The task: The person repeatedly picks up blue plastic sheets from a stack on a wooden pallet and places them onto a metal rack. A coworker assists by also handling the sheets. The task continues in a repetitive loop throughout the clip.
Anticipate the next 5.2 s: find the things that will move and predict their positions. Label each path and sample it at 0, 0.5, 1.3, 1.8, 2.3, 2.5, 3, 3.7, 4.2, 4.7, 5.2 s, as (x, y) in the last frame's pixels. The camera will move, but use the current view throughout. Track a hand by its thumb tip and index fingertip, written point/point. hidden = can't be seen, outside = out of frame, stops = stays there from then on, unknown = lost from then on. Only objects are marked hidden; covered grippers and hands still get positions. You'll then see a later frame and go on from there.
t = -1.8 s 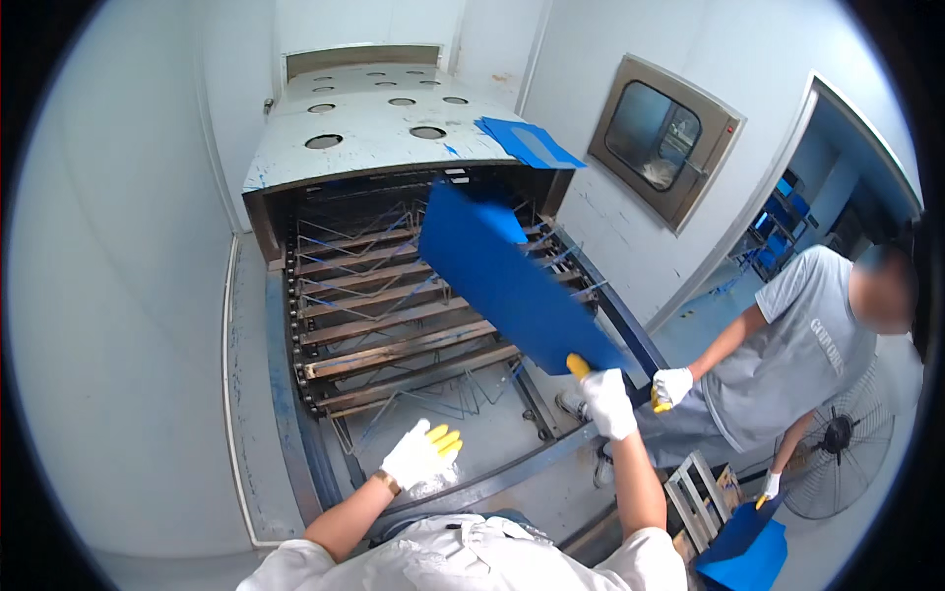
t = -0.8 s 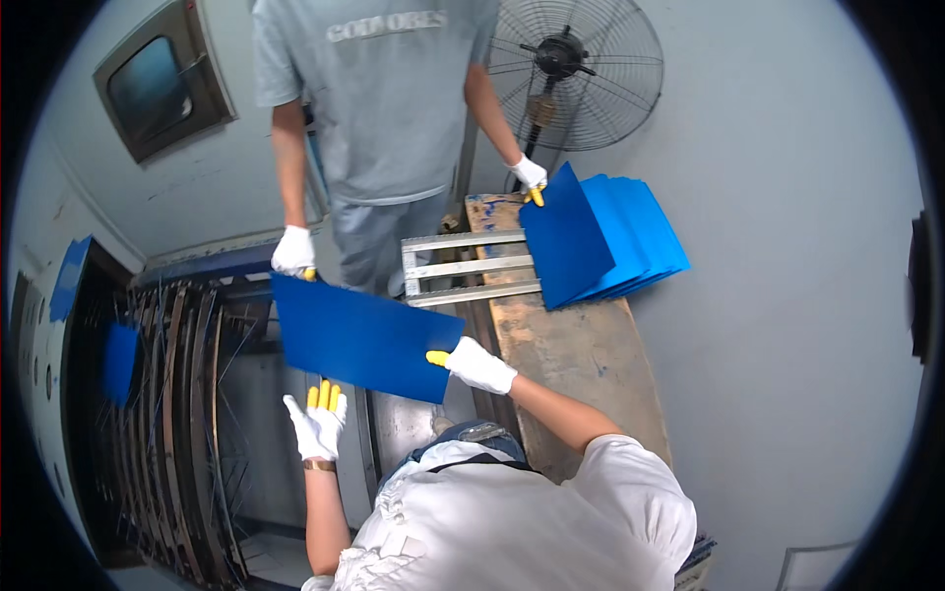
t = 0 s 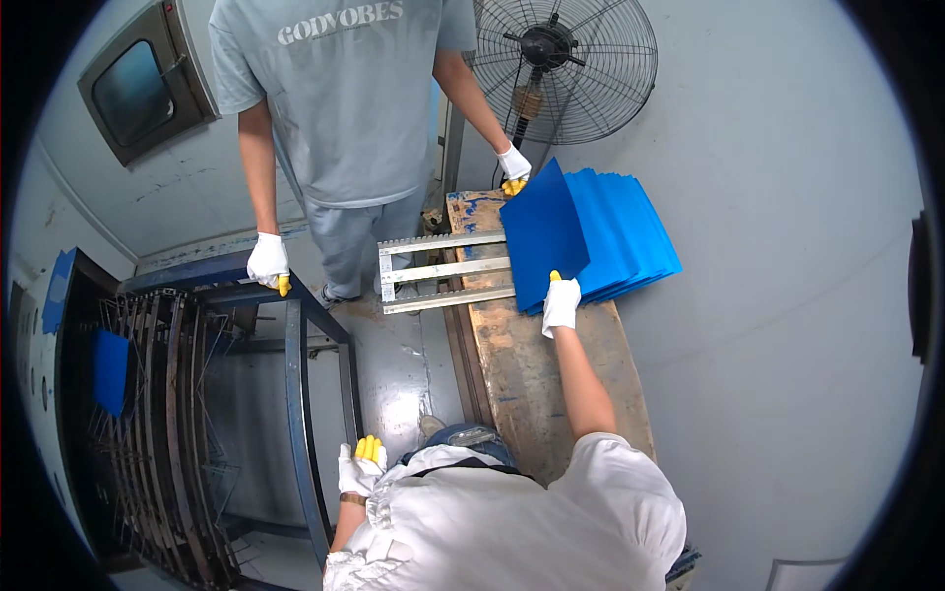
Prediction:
blue plastic sheet: hidden hidden hidden hidden (103, 492) (103, 492) (103, 492) (103, 492) (103, 492) (94, 486) (121, 505)
left hand: (342, 442)/(361, 439) (347, 440)/(364, 436) (350, 442)/(367, 434) (352, 443)/(370, 435) (344, 446)/(360, 438) (337, 456)/(350, 449) (318, 478)/(322, 470) (245, 547)/(244, 535) (222, 541)/(229, 537) (221, 542)/(226, 536) (235, 541)/(243, 538)
right hand: (560, 274)/(559, 280) (555, 284)/(553, 288) (567, 282)/(559, 291) (560, 287)/(558, 290) (569, 285)/(563, 291) (565, 290)/(558, 308) (379, 408)/(385, 417) (241, 492)/(250, 498) (130, 505)/(138, 511) (98, 479)/(102, 485) (138, 513)/(145, 521)

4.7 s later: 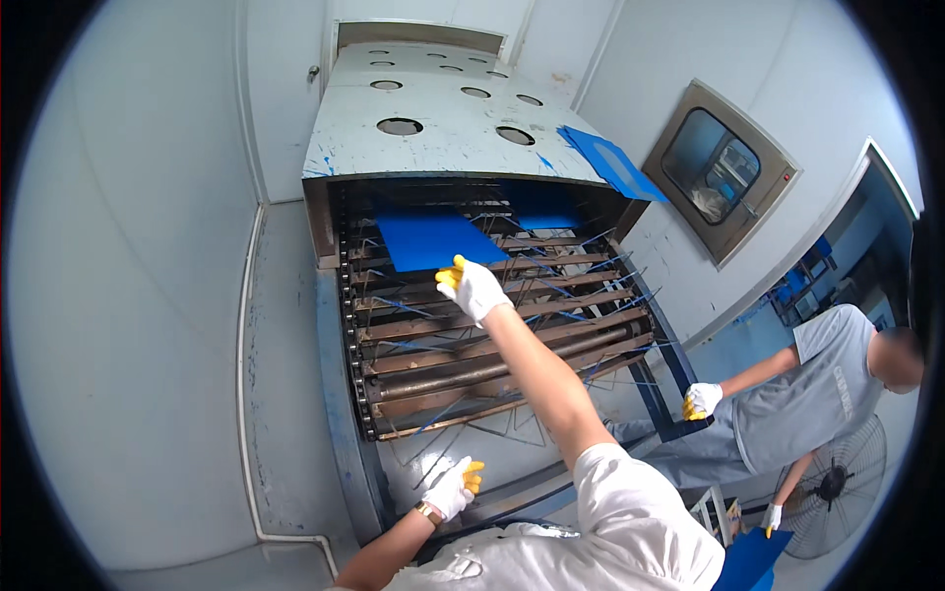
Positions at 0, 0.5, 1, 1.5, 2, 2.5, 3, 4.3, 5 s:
blue plastic sheet: (434, 238) (484, 333) (603, 488) (690, 512) (753, 562) (745, 556) (741, 552) (737, 568) (739, 566)
left hand: (467, 460)/(482, 467) (473, 473)/(485, 483) (575, 446)/(596, 441) (670, 482)/(673, 486) (648, 538)/(648, 545) (636, 539)/(636, 546) (634, 539)/(634, 544) (629, 539)/(632, 544) (626, 539)/(629, 544)
right hand: (465, 261)/(454, 265) (504, 378)/(489, 384) (660, 508)/(652, 494) (704, 552)/(700, 541) (723, 577)/(720, 578) (721, 578)/(719, 578) (711, 576)/(709, 575) (711, 588)/(696, 588) (713, 588)/(700, 588)

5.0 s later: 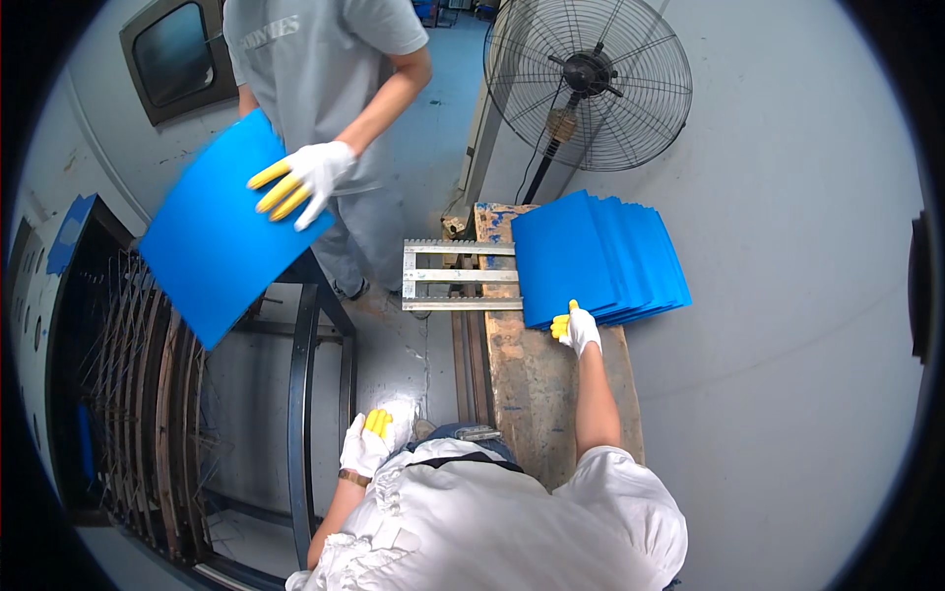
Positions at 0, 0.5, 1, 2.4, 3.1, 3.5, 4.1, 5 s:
blue plastic sheet: (84, 440) (84, 440) (84, 440) (84, 440) (74, 425) (177, 473) (331, 334) (536, 249)
left hand: (361, 416)/(374, 413) (359, 421)/(373, 415) (347, 456)/(357, 445) (239, 529)/(242, 523) (213, 524)/(220, 515) (141, 465)/(145, 447) (248, 370)/(278, 355) (325, 424)/(348, 420)
right hand: (575, 301)/(558, 318) (509, 342)/(505, 367) (409, 401)/(428, 419) (135, 474)/(140, 481) (96, 435)/(100, 427) (213, 443)/(196, 435) (399, 371)/(397, 370) (547, 296)/(547, 295)

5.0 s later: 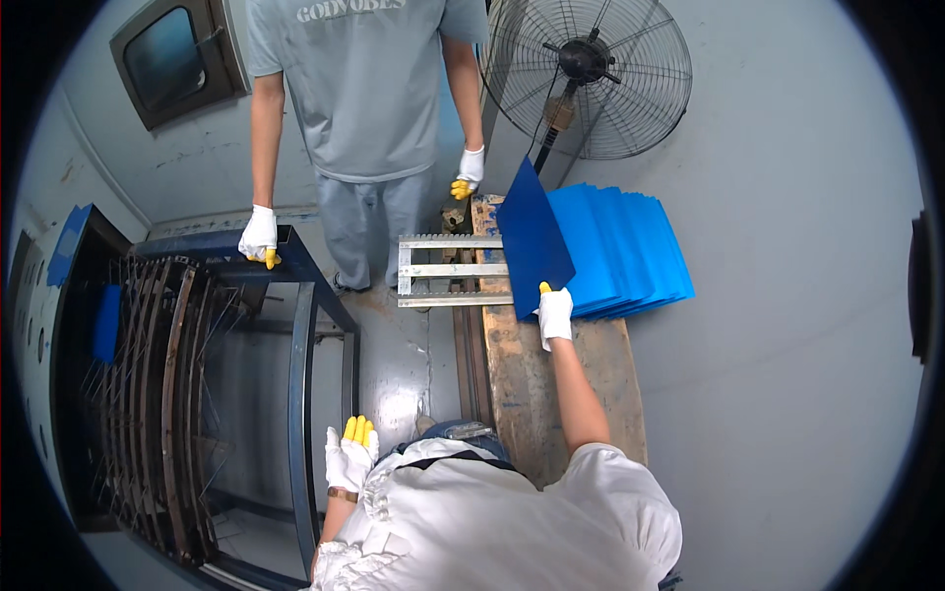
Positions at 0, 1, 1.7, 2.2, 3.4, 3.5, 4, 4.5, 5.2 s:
blue plastic sheet: (532, 239) (547, 251) (545, 252) (545, 249) (562, 246) (573, 249) hidden hidden hidden
left hand: (329, 427)/(351, 421) (336, 430)/(353, 423) (350, 430)/(362, 414) (339, 429)/(357, 420) (334, 427)/(351, 420) (328, 428)/(344, 421) (290, 462)/(293, 455) (238, 515)/(242, 513) (222, 512)/(229, 504)
right hand: (545, 287)/(547, 286) (551, 292)/(546, 295) (562, 286)/(552, 288) (551, 291)/(544, 295) (554, 303)/(549, 303) (549, 313)/(545, 313) (349, 384)/(346, 385) (218, 471)/(221, 473) (117, 474)/(121, 473)

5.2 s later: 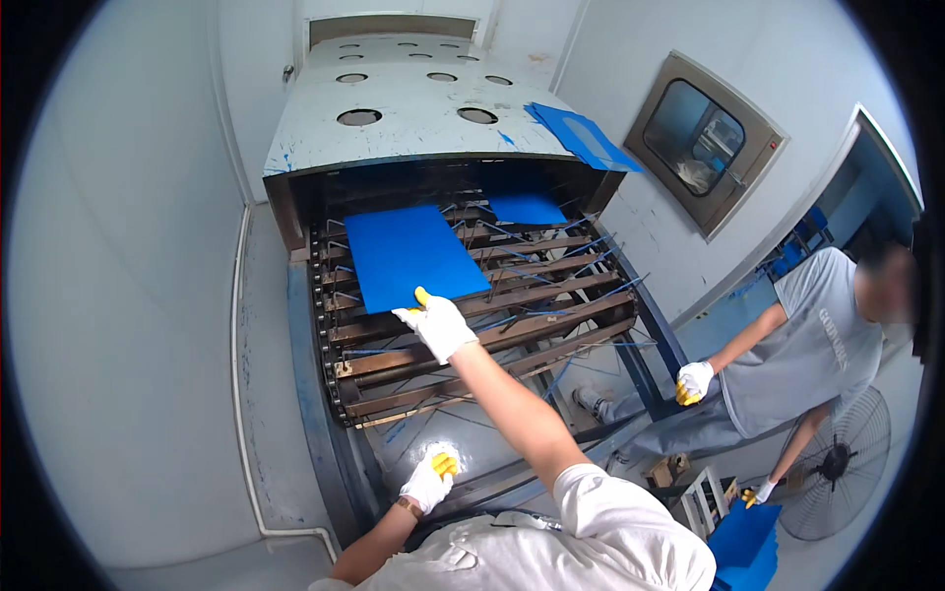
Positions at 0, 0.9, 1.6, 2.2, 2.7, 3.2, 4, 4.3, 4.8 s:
blue plastic sheet: (412, 257) (652, 474) (755, 523) (741, 522) (737, 529) (734, 531) (736, 534) (732, 533) (739, 542)
left hand: (434, 455)/(449, 460) (592, 431)/(611, 425) (627, 502)/(632, 510) (615, 516)/(619, 526) (612, 517)/(618, 526) (601, 516)/(610, 522) (599, 516)/(609, 521) (597, 515)/(607, 521) (589, 518)/(600, 524)
right hand: (409, 307)/(408, 309) (679, 506)/(687, 490) (719, 544)/(719, 542) (711, 549)/(714, 544) (696, 556)/(695, 557) (685, 553)/(696, 556) (689, 550)/(695, 557) (686, 551)/(692, 554) (693, 554)/(689, 552)

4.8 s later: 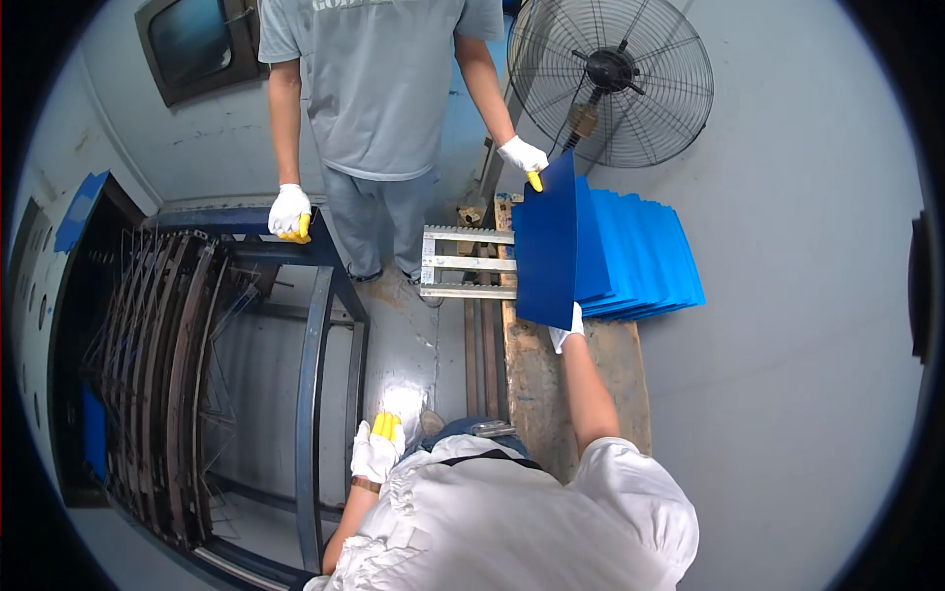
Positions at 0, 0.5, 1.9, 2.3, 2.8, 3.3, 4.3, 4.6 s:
blue plastic sheet: (93, 431) (93, 431) (93, 431) (93, 440) (180, 446) (285, 325) (529, 234) (536, 234)
left hand: (363, 423)/(381, 415) (345, 440)/(361, 433) (240, 500)/(244, 494) (246, 503)/(249, 497) (182, 453)/(172, 438) (262, 367)/(279, 358) (335, 416)/(348, 411) (335, 416)/(347, 412)
right hand: (553, 304)/(546, 307) (533, 335)/(528, 331) (127, 439)/(130, 446) (110, 453)/(114, 448) (210, 406)/(195, 398) (397, 357)/(381, 338) (544, 284)/(558, 275) (551, 288)/(563, 281)

